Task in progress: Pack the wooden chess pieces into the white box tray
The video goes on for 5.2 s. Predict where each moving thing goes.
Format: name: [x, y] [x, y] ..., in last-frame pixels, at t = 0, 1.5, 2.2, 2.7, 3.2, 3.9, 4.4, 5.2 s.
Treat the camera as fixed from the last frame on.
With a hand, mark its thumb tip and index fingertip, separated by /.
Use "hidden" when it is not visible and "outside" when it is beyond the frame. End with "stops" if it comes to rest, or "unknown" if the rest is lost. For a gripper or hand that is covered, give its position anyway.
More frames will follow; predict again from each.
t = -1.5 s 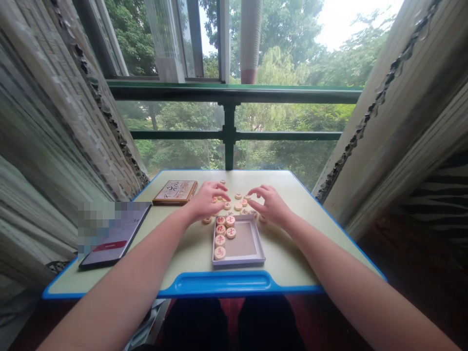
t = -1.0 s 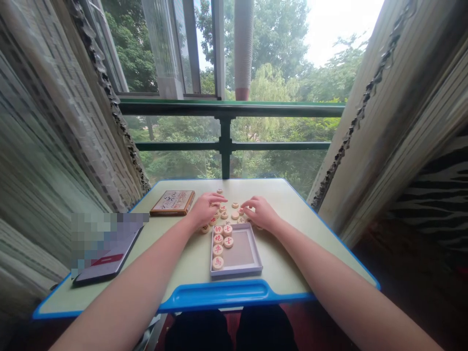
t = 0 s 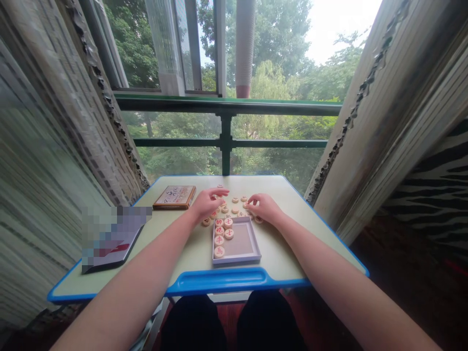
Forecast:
round wooden chess piece with red character: [246, 205] [237, 205] [237, 206] [230, 222] [230, 223] [229, 231] stops
left hand: [225, 200]/[230, 192] [238, 207]/[238, 205] [236, 212]/[238, 207] [232, 227]/[232, 224] [228, 226]/[229, 224] [224, 231]/[229, 236] stops
right hand: [246, 204]/[248, 203] [239, 210]/[238, 204] [239, 211]/[238, 208] [232, 226]/[233, 223] [233, 234]/[233, 231] [234, 236]/[232, 230] [233, 235]/[237, 231] [232, 237]/[237, 232]

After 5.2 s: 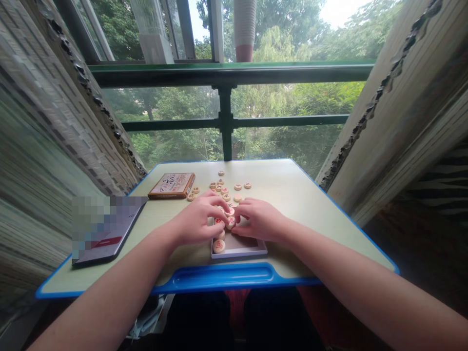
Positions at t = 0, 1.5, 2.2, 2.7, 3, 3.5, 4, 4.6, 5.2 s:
left hand: [223, 223]/[230, 228] [219, 213]/[225, 217] [198, 189]/[210, 182] [199, 187]/[207, 182] [202, 190]/[208, 189] [214, 203]/[211, 201] [213, 200]/[211, 199] [214, 194]/[211, 191] [214, 192]/[213, 189]
right hand: [234, 228]/[239, 224] [234, 224]/[239, 221] [238, 207]/[236, 204] [224, 196]/[221, 195] [216, 189]/[213, 189] [220, 194]/[218, 195] [219, 195]/[216, 198] [214, 195]/[214, 191] [216, 193]/[214, 188]

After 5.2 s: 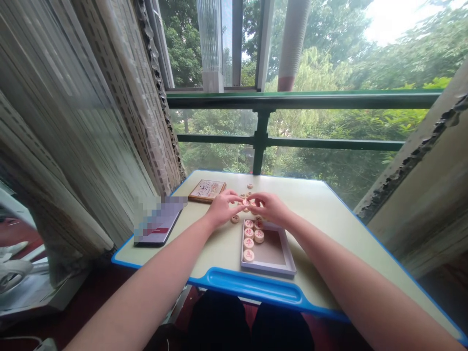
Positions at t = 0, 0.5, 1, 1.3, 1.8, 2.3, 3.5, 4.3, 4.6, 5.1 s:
round wooden chess piece with red character: [246, 202] [246, 202] [254, 209] [259, 218] [260, 236] [261, 245] stops
left hand: [246, 205]/[244, 202] [247, 205]/[245, 201] [255, 215]/[254, 209] [257, 226]/[257, 218] [256, 239]/[256, 235] [253, 227]/[253, 230] [246, 227]/[250, 231] [239, 205]/[243, 202] [230, 200]/[234, 192] [225, 213]/[228, 209]
right hand: [248, 206]/[246, 201] [249, 205]/[248, 201] [259, 214]/[257, 210] [263, 224]/[262, 218] [267, 244]/[265, 236] [265, 253]/[266, 248] [266, 254]/[267, 251] [260, 208]/[258, 205] [246, 203]/[245, 201] [238, 209]/[234, 205]

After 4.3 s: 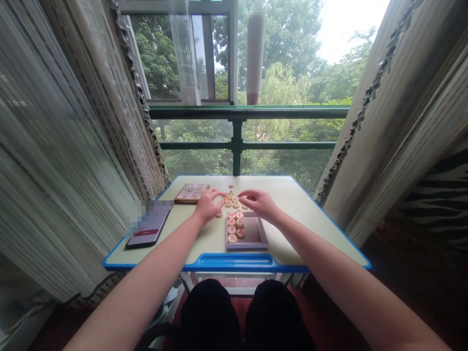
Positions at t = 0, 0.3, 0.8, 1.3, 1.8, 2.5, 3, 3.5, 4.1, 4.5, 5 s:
round wooden chess piece with red character: hidden hidden [216, 208] [215, 203] [216, 191] [219, 193] [222, 192] [226, 196] [243, 226] [240, 228] [241, 231]
left hand: [222, 200]/[226, 197] [214, 197]/[217, 190] [211, 209]/[213, 205] [217, 205]/[216, 203] [219, 193]/[212, 195] [219, 195]/[219, 192] [221, 194]/[221, 192] [228, 201]/[226, 197] [241, 229]/[243, 227] [239, 228]/[239, 226] [238, 232]/[240, 231]
right hand: [238, 198]/[238, 197] [227, 197]/[227, 196] [221, 203]/[218, 201] [220, 203]/[218, 201] [219, 196]/[219, 192] [222, 196]/[221, 194] [222, 195]/[222, 193] [228, 198]/[228, 197] [245, 230]/[242, 227] [244, 231]/[241, 229] [243, 235]/[244, 231]

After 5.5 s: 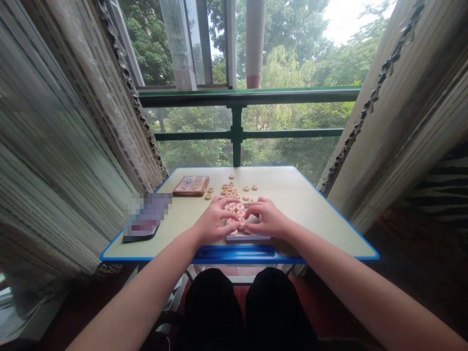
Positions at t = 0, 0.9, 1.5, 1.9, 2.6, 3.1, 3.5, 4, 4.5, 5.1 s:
left hand: [238, 224]/[239, 224] [232, 217]/[235, 215] [226, 187]/[225, 190] [224, 183]/[224, 183] [224, 188]/[222, 187] [223, 188]/[225, 191] [227, 191]/[225, 193] [229, 186]/[230, 185] [228, 184]/[229, 181] [227, 184]/[227, 182]
right hand: [244, 226]/[246, 222] [248, 220]/[246, 217] [252, 205]/[246, 199] [253, 206]/[247, 200] [230, 185]/[227, 185] [231, 191]/[227, 193] [232, 193]/[228, 194] [232, 188]/[233, 185] [229, 182]/[230, 183] [230, 184]/[228, 179]

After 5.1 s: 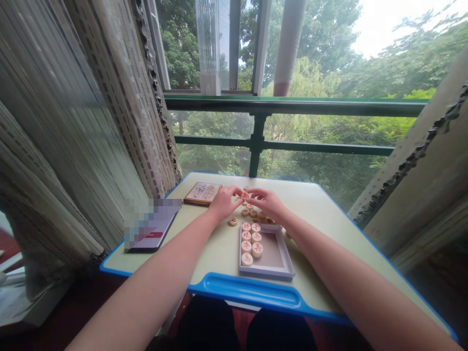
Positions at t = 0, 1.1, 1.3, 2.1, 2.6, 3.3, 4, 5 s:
round wooden chess piece with red character: [245, 196] [258, 200] [267, 210] [270, 215] [271, 218] [265, 244] [261, 256] [259, 262]
left hand: [243, 200]/[243, 196] [257, 206]/[258, 200] [266, 215]/[266, 208] [272, 223]/[269, 214] [272, 227]/[271, 216] [261, 247]/[263, 239] [256, 265]/[257, 259] [252, 260]/[256, 258]
right hand: [247, 200]/[245, 194] [260, 204]/[258, 200] [268, 214]/[267, 209] [275, 223]/[273, 216] [273, 225]/[271, 218] [268, 253]/[266, 242] [267, 266]/[266, 260] [264, 269]/[263, 261]

